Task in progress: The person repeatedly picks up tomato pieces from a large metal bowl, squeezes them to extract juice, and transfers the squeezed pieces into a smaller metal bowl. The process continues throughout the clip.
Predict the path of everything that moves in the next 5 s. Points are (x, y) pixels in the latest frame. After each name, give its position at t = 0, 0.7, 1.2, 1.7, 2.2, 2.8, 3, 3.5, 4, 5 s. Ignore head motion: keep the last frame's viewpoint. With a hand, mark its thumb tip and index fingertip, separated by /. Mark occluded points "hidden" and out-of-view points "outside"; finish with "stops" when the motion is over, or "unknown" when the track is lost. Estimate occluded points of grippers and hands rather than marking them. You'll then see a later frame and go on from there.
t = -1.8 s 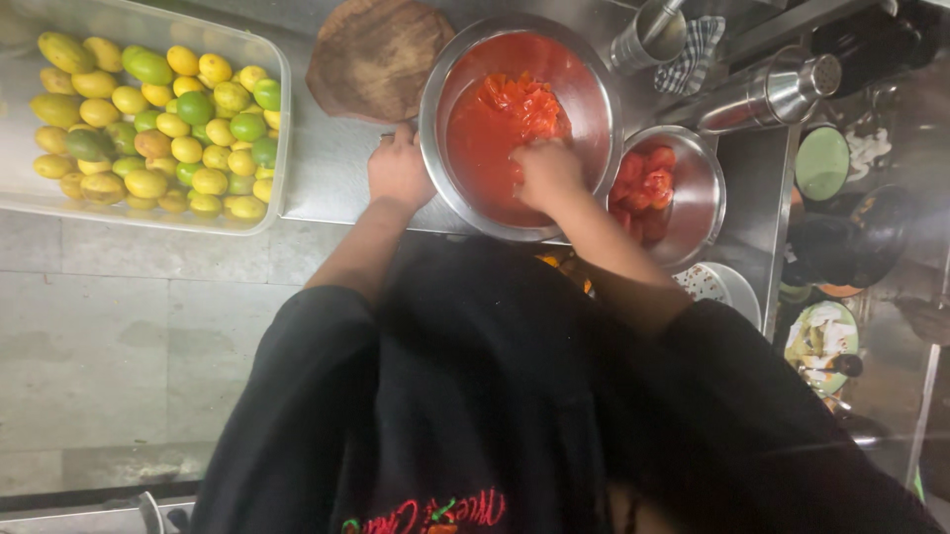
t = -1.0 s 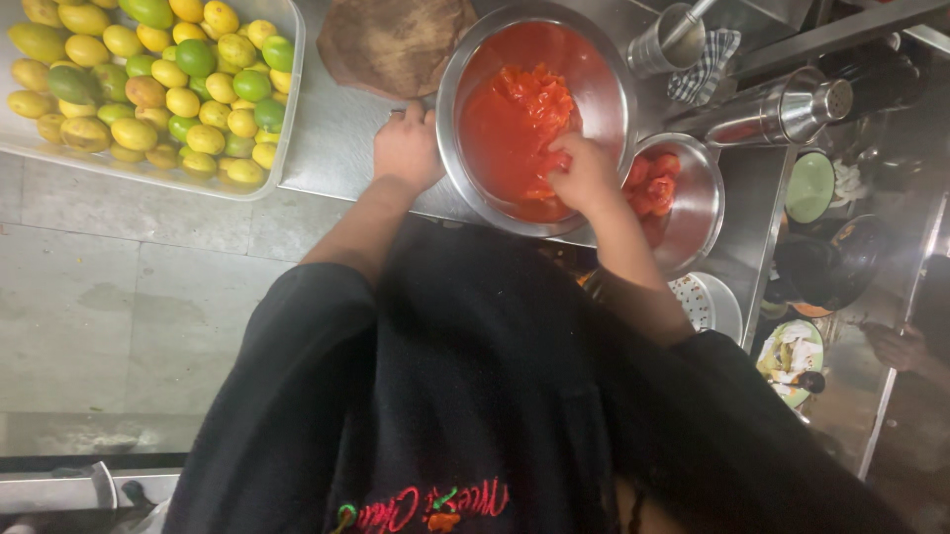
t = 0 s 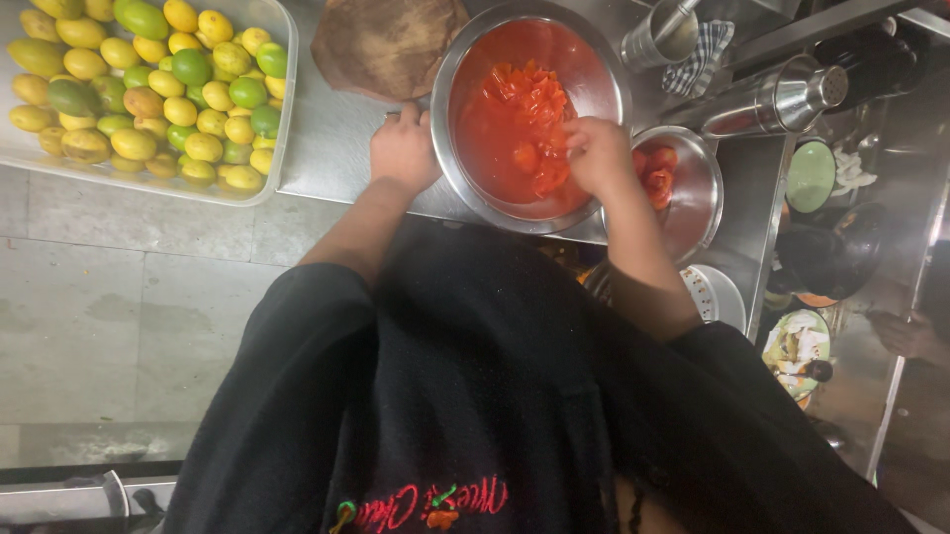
red tomato piece: (568, 144) (529, 153) (578, 154) (598, 134) (586, 146) (595, 142) (626, 132) (599, 167) (696, 194) hidden
left hand: (445, 140)/(428, 127) (441, 139)/(427, 129) (444, 140)/(426, 128) (445, 139)/(427, 129) (442, 138)/(428, 129) (447, 140)/(426, 130) (448, 141)/(427, 129) (448, 141)/(440, 124) (455, 143)/(446, 121) (445, 140)/(437, 131)
right hand: (576, 148)/(564, 128) (520, 170)/(519, 144) (568, 161)/(575, 152) (589, 142)/(594, 105) (567, 162)/(570, 137) (589, 152)/(579, 138) (621, 136)/(611, 122) (590, 169)/(586, 160) (692, 187)/(690, 171) (545, 164)/(541, 141)

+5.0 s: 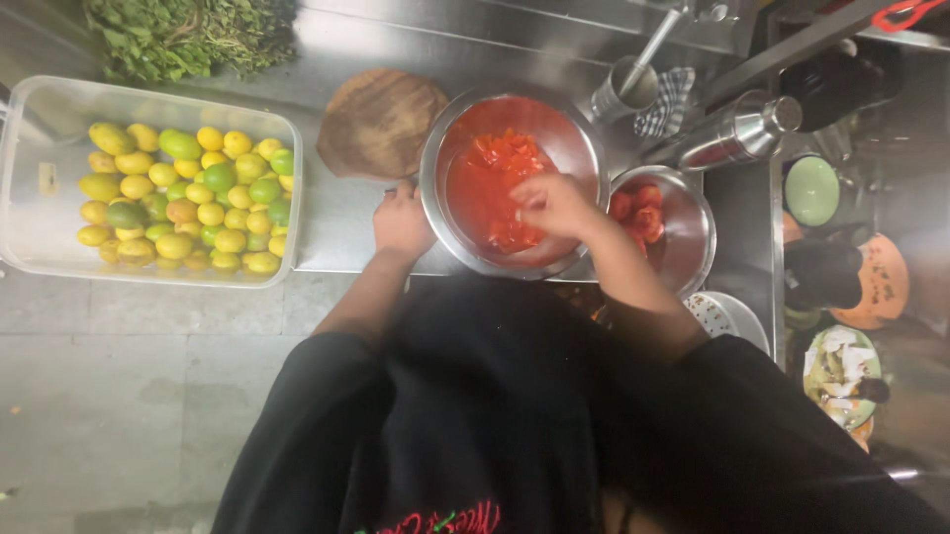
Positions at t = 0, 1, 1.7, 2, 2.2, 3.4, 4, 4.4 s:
right hand: (523, 214)/(516, 194) (499, 209)/(503, 185) (536, 210)/(533, 188) (512, 216)/(510, 210) (517, 218)/(513, 214) (498, 217)/(497, 214) (507, 236)/(506, 205) (497, 244)/(494, 223)

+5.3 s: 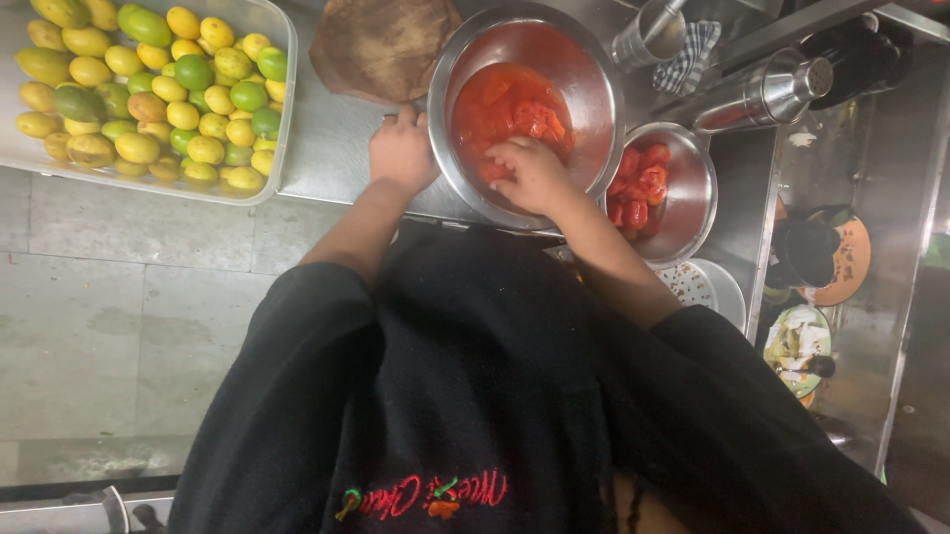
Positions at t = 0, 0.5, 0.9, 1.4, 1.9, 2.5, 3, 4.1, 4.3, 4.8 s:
red tomato piece: (497, 171) (496, 178) (501, 171) (498, 171) (522, 160) (505, 172) (540, 140) (572, 138) (577, 140) (644, 101)
right hand: (495, 185)/(491, 161) (506, 172)/(503, 166) (535, 158)/(528, 139) (497, 169)/(501, 163) (522, 161)/(514, 149) (499, 182)/(502, 165) (537, 152)/(537, 122) (564, 151)/(567, 132) (568, 149)/(570, 129) (637, 112)/(634, 84)

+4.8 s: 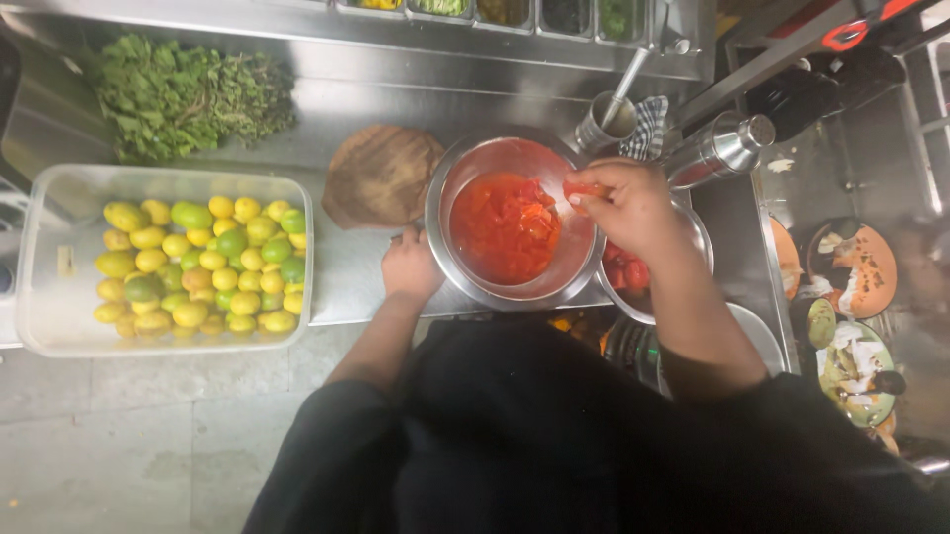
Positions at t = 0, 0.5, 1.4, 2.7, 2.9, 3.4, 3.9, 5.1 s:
red tomato piece: (585, 190) (546, 223) (551, 230) (666, 255) hidden hidden hidden hidden
left hand: (439, 251)/(428, 243) (440, 252)/(429, 244) (444, 254)/(428, 237) (456, 252)/(439, 236) (464, 252)/(452, 238) (461, 256)/(451, 246) (460, 256)/(452, 247) (469, 257)/(451, 250)
right hand: (583, 199)/(572, 180) (538, 233)/(536, 216) (542, 241)/(540, 220) (661, 248)/(658, 234) (583, 243)/(585, 228) (523, 237)/(518, 213) (536, 269)/(540, 255) (532, 242)/(536, 225)

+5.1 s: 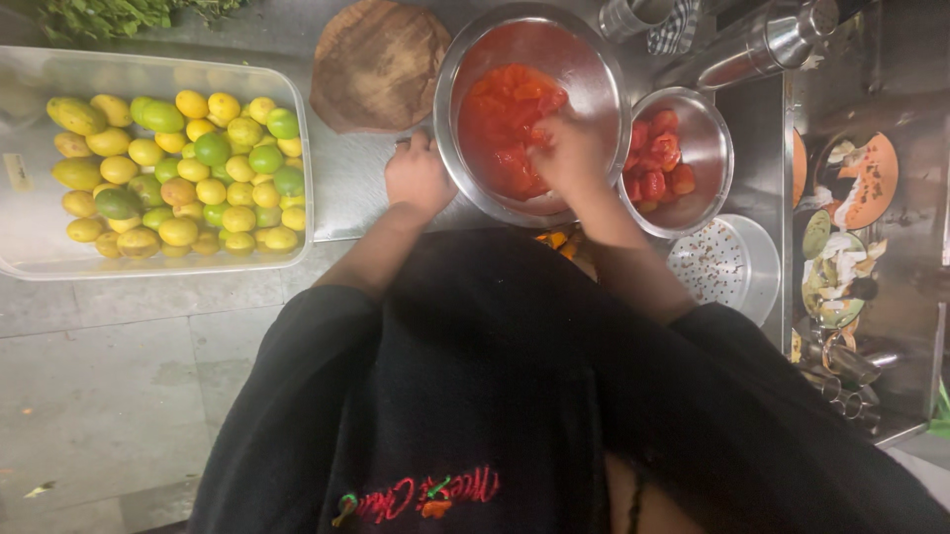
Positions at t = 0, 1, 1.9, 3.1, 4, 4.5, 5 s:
red tomato piece: hidden (505, 153) (574, 124) (532, 148) (577, 125) (569, 129) (566, 131)
right hand: (530, 147)/(536, 126) (509, 169)/(498, 144) (567, 136)/(564, 108) (580, 131)/(585, 84) (569, 136)/(569, 113) (567, 154)/(566, 110) (557, 138)/(558, 115)

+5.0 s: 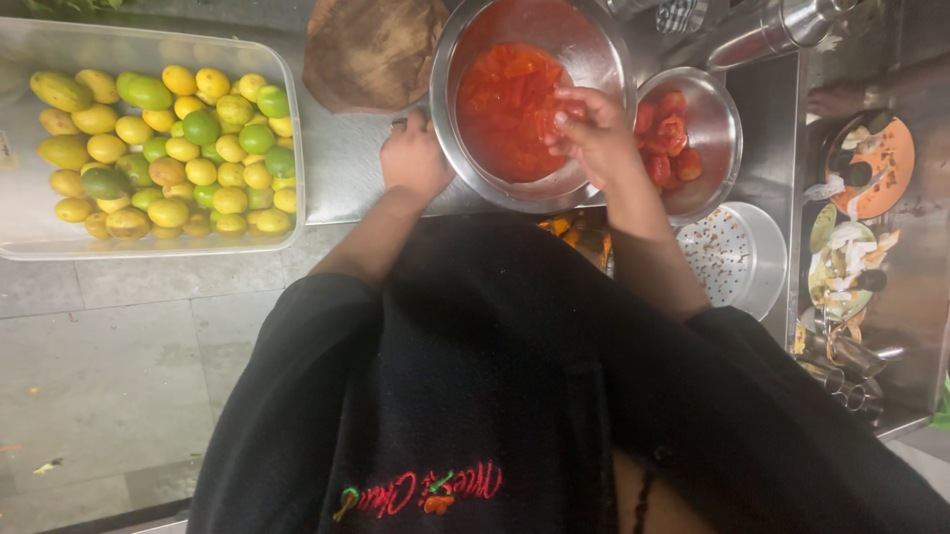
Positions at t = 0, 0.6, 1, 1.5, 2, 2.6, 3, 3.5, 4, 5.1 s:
red tomato piece: (572, 113) (575, 127) (634, 72) (589, 128) (698, 144) hidden hidden hidden hidden hidden
orange-red tomato piece: hidden hidden hidden hidden hidden hidden hidden hidden (510, 145) (529, 140)
left hand: (456, 142)/(436, 135) (456, 140)/(436, 132) (455, 141)/(443, 124) (459, 144)/(439, 110) (460, 141)/(438, 110) (457, 141)/(435, 109) (451, 141)/(432, 112) (451, 139)/(436, 111) (449, 140)/(438, 120) (451, 140)/(437, 123)
right hand: (561, 120)/(563, 97) (557, 135)/(558, 121) (612, 77)/(616, 57) (576, 135)/(579, 120) (692, 146)/(697, 125) (521, 150)/(518, 106) (526, 153)/(517, 121) (537, 130)/(534, 116) (519, 137)/(514, 132) (534, 143)/(521, 113)

